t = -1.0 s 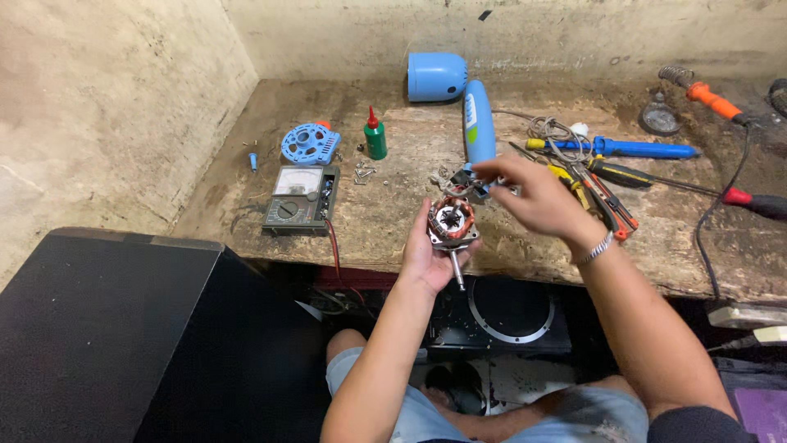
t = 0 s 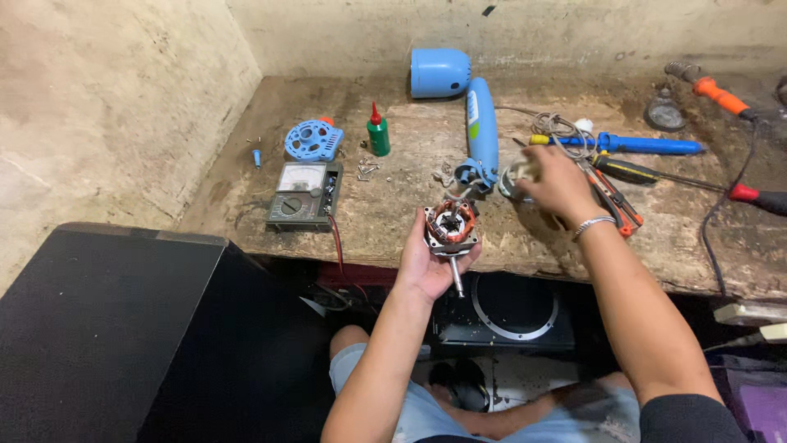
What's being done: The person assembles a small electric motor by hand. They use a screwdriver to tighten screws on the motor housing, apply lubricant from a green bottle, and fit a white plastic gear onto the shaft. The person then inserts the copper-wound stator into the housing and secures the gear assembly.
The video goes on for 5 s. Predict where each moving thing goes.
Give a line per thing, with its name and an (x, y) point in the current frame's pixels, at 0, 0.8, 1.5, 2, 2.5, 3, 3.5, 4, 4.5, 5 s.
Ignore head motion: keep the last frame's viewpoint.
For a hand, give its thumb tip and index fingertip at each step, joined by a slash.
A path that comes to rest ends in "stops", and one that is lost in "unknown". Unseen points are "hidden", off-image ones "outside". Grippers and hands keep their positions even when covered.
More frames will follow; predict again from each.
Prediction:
copper-wound motor stator with front housing: (450, 226) (459, 231) (447, 246) (454, 237) (456, 239) (459, 247) (452, 253) (449, 254) (452, 254) (459, 245)
metal motor cover with white plastic gearbox: (516, 180) (520, 219) (483, 249) (487, 212) (477, 210) (470, 223) (470, 237) (474, 248) (479, 248) (506, 247)
left hand: (421, 207)/(454, 216) (429, 209)/(464, 214) (430, 220)/(433, 221) (436, 208)/(464, 222) (440, 202)/(468, 215) (437, 207)/(467, 224) (439, 212)/(472, 229) (441, 216)/(475, 234) (441, 220)/(474, 229) (472, 229)/(459, 214)
right hand: (515, 187)/(520, 155) (536, 251)/(549, 199) (500, 274)/(502, 233) (501, 231)/(509, 177) (490, 229)/(483, 174) (494, 224)/(472, 193) (481, 203)/(478, 200) (477, 208)/(472, 206) (468, 202)/(460, 192) (498, 264)/(515, 233)

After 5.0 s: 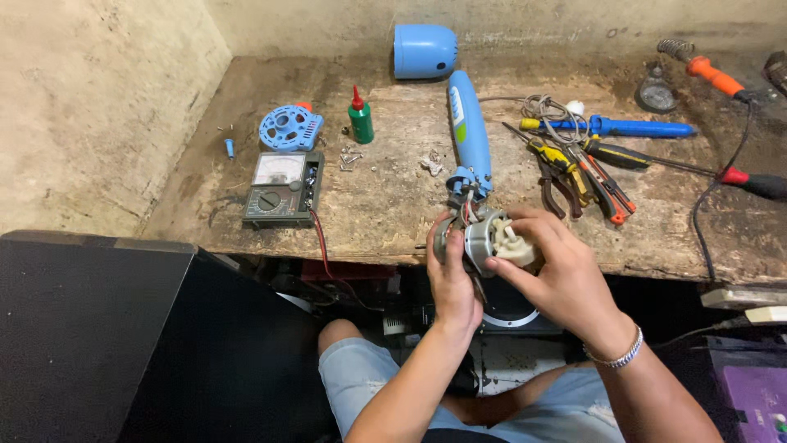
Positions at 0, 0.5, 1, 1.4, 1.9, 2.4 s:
copper-wound motor stator with front housing: (448, 241) (446, 241) (442, 238) (439, 237) (438, 230) (434, 229)
right hand: (490, 263)/(508, 230) (502, 270)/(499, 223) (484, 198)/(481, 202) (472, 203)/(475, 201) (461, 184)/(474, 195) (461, 185)/(472, 190)

